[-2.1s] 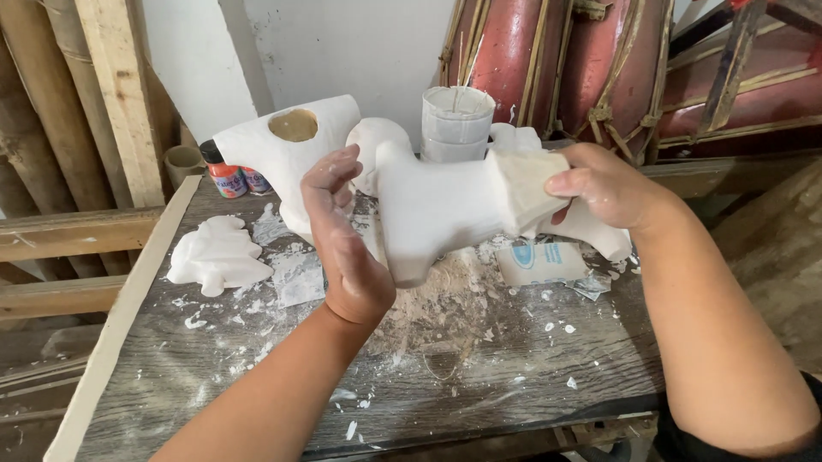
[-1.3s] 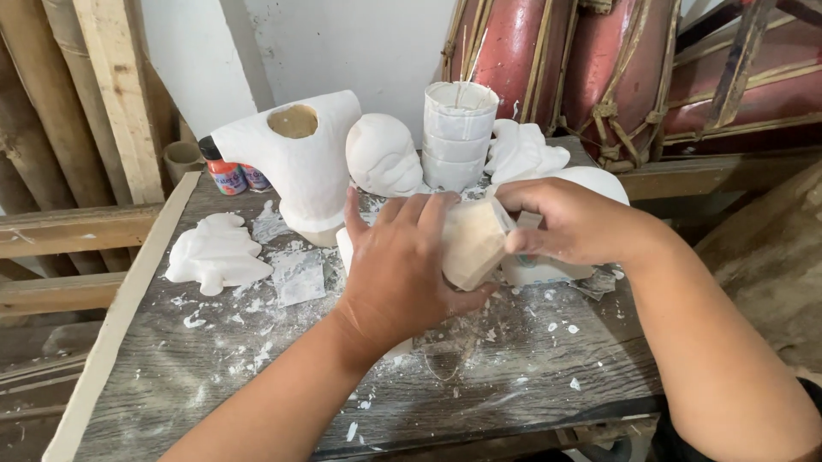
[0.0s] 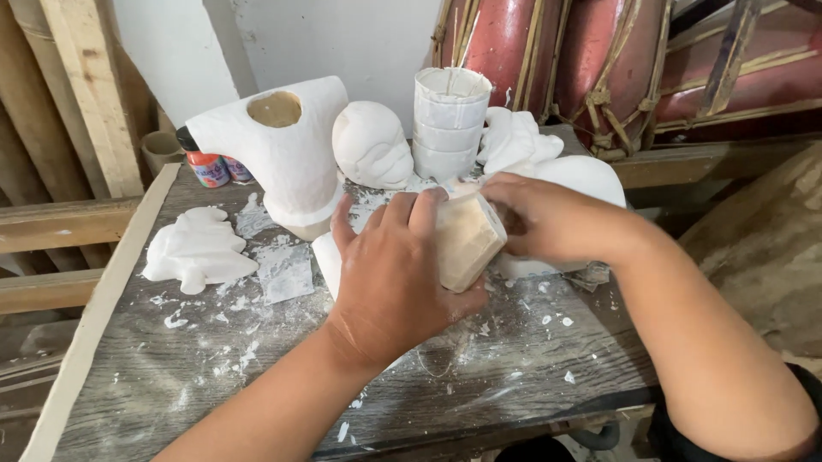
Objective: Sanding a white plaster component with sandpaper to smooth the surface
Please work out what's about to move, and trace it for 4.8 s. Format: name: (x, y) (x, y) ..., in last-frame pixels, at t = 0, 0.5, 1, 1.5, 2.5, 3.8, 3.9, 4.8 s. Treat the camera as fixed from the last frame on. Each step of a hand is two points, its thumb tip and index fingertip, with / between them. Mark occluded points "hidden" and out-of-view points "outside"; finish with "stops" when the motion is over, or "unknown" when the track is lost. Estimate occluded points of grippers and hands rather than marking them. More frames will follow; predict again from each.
white puppet torso with faceted tapered end: (450, 246) (447, 244) (447, 241) (455, 245) (450, 247) (433, 225) (428, 220) (454, 220)
brown sandpaper with blue-printed backing: (533, 266) (511, 259) (535, 254) (534, 188) (489, 197) (481, 170) (472, 178) (510, 161)
left hand: (481, 307)/(438, 200) (488, 285)/(433, 187) (489, 281)/(427, 187) (495, 297)/(426, 193) (463, 295)/(426, 200) (468, 226)/(409, 157) (459, 214)/(389, 142) (479, 237)/(434, 158)
right hand: (506, 250)/(465, 213) (542, 266)/(487, 232) (522, 242)/(486, 207) (539, 180)/(530, 158) (464, 203)/(467, 212) (478, 184)/(454, 152) (472, 186)/(447, 165) (506, 172)/(505, 150)

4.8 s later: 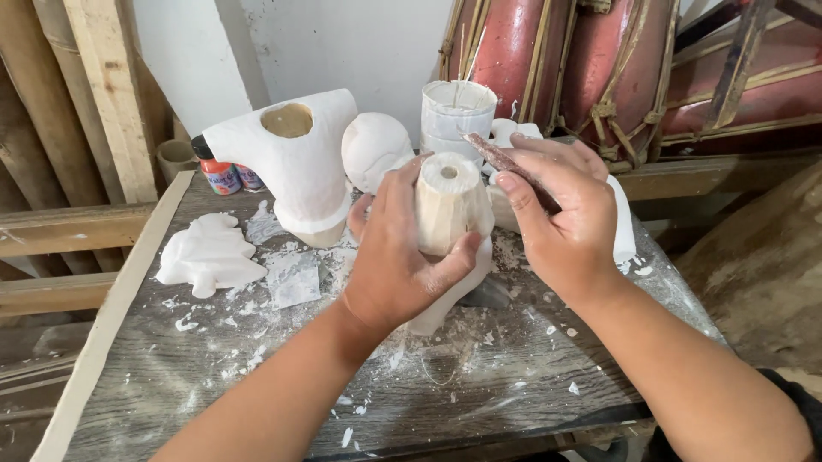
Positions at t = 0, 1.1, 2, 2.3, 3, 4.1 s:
white puppet torso with faceted tapered end: (452, 225) (401, 203) (447, 237) (449, 235) (455, 241) (458, 239)
brown sandpaper with blue-printed backing: (507, 167) (480, 296) (460, 184) (471, 176) (463, 180) (469, 166)
left hand: (477, 241)/(433, 164) (453, 211)/(356, 153) (477, 237)/(440, 180) (479, 239)/(439, 207) (490, 250)/(453, 187) (490, 247)/(441, 211)
right hand: (503, 178)/(503, 156) (481, 282)/(461, 254) (511, 195)/(470, 204) (514, 181)/(480, 189) (491, 188)/(464, 205) (498, 179)/(467, 193)

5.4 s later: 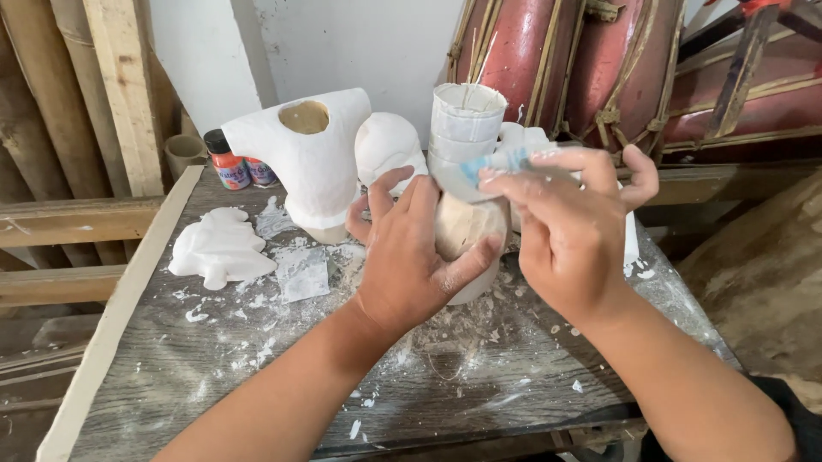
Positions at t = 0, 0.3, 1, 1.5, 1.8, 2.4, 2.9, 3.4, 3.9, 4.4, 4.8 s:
white puppet torso with faceted tapered end: (466, 232) (466, 231) (452, 237) (463, 221) (462, 227) (460, 222) (454, 230) (454, 248) (453, 232) (464, 224) (458, 226)
brown sandpaper with blue-printed backing: (483, 171) (486, 162) (483, 176) (476, 151) (481, 152) (494, 164) (473, 184) (476, 197) (473, 194) (493, 161) (481, 174)
left hand: (496, 240)/(445, 211) (494, 240)/(453, 189) (489, 238)/(437, 210) (484, 228)/(446, 177) (491, 245)/(445, 188) (492, 240)/(442, 180) (484, 243)/(442, 190) (478, 250)/(440, 191) (489, 242)/(446, 189) stops
right hand: (540, 193)/(487, 192) (543, 178)/(495, 180) (506, 207)/(468, 208) (516, 185)/(484, 164) (511, 189)/(486, 166) (518, 187)/(495, 177) (501, 208)/(474, 180) (497, 220)/(461, 225) (503, 210)/(467, 199) (506, 177)/(486, 165) (497, 191)/(469, 178)

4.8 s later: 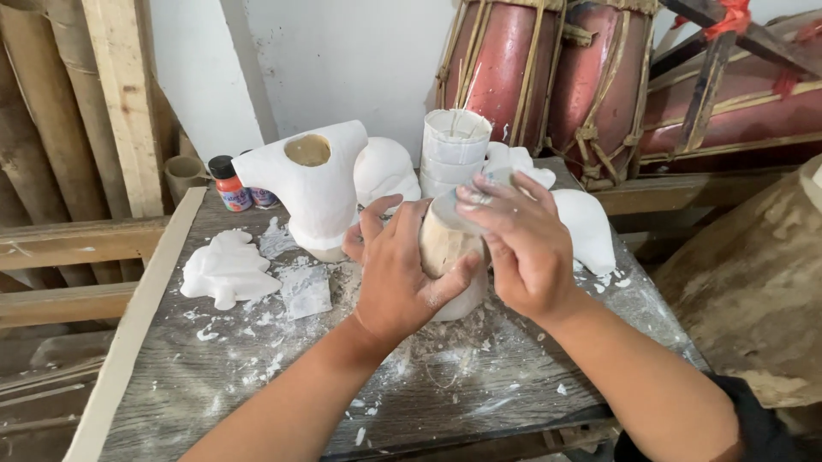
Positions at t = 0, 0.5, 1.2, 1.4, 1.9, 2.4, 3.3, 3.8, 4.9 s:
white puppet torso with faceted tapered end: (450, 250) (455, 250) (443, 262) (454, 255) (457, 252) (454, 247) (453, 268) (456, 271) (456, 253)
brown sandpaper with blue-printed backing: (469, 205) (476, 200) (472, 208) (485, 193) (476, 198) (486, 202) (465, 233) (469, 214) (495, 195)
left hand: (479, 267)/(438, 215) (479, 274)/(442, 218) (484, 275)/(440, 218) (481, 276)/(439, 220) (482, 273)/(441, 221) (478, 265)/(433, 218) (484, 273)/(451, 226) (453, 244)/(447, 189) (489, 284)/(451, 191)
right hand: (483, 221)/(458, 208) (502, 213)/(474, 216) (481, 236)/(450, 234) (497, 212)/(469, 208) (499, 205)/(475, 202) (509, 207)/(489, 207) (496, 243)/(462, 251) (482, 241)/(460, 221) (498, 202)/(499, 194)

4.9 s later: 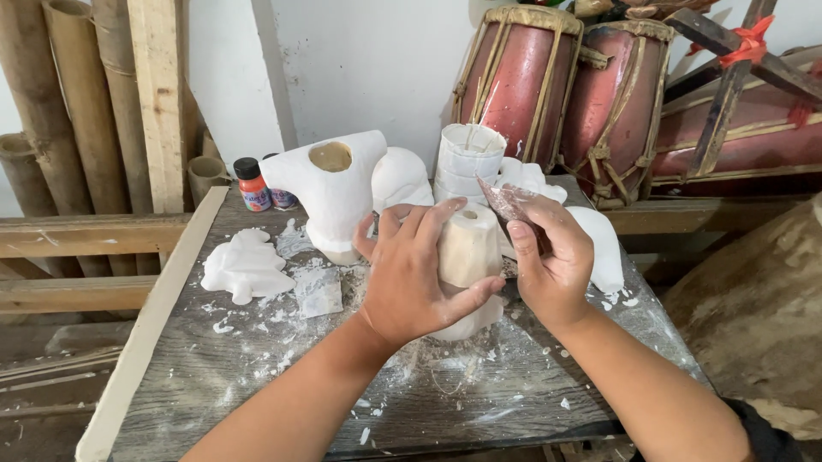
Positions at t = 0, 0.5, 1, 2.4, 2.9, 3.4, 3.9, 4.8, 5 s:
white puppet torso with faceted tapered end: (469, 261) (464, 256) (465, 249) (465, 259) (461, 252) (460, 253) (463, 255) (467, 258) (464, 234)
brown sandpaper with blue-printed backing: (509, 208) (497, 220) (508, 209) (483, 228) (491, 224) (493, 229) (479, 236) (481, 231) (455, 273)
left hand: (500, 292)/(467, 201) (509, 292)/(430, 200) (506, 277)/(440, 191) (494, 281)/(464, 207) (490, 274)/(459, 201) (492, 274)/(462, 202) (491, 284)/(465, 202) (494, 285)/(466, 202) (479, 285)/(455, 201)
right hand: (512, 214)/(513, 207) (509, 235)/(510, 229) (503, 218)/(506, 179) (497, 247)/(482, 229) (492, 249)/(489, 229) (496, 250)/(484, 237) (487, 252)/(476, 253) (502, 237)/(485, 246) (470, 270)/(455, 283)

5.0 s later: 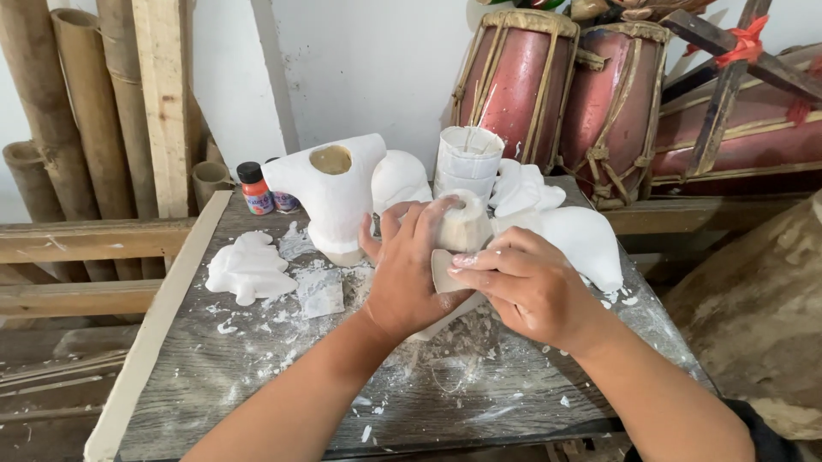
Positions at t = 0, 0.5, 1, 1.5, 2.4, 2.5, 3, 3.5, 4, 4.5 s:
white puppet torso with faceted tapered end: (462, 234) (461, 248) (459, 245) (452, 243) (447, 243) (448, 244) (451, 248) (478, 247) stops
brown sandpaper with blue-printed backing: (453, 271) (525, 213) (508, 208) (509, 216) (513, 211) (514, 208) (512, 206) (508, 206) (497, 202) (506, 205)
left hand: (478, 284)/(453, 201) (497, 281)/(444, 184) (482, 260)/(448, 205) (471, 249)/(432, 201) (476, 245)/(423, 196) (478, 252)/(430, 197) (479, 259)/(436, 204) (495, 265)/(475, 211) (494, 263)/(475, 213) (500, 265)/(476, 224)
right hand: (469, 268)/(454, 280) (518, 205)/(516, 213) (500, 209)/(511, 220) (514, 208)/(518, 219) (525, 206)/(533, 210) (522, 204)/(528, 209) (507, 203)/(509, 191) (524, 213)/(509, 200) (516, 208)/(492, 212) (530, 214)/(504, 220)

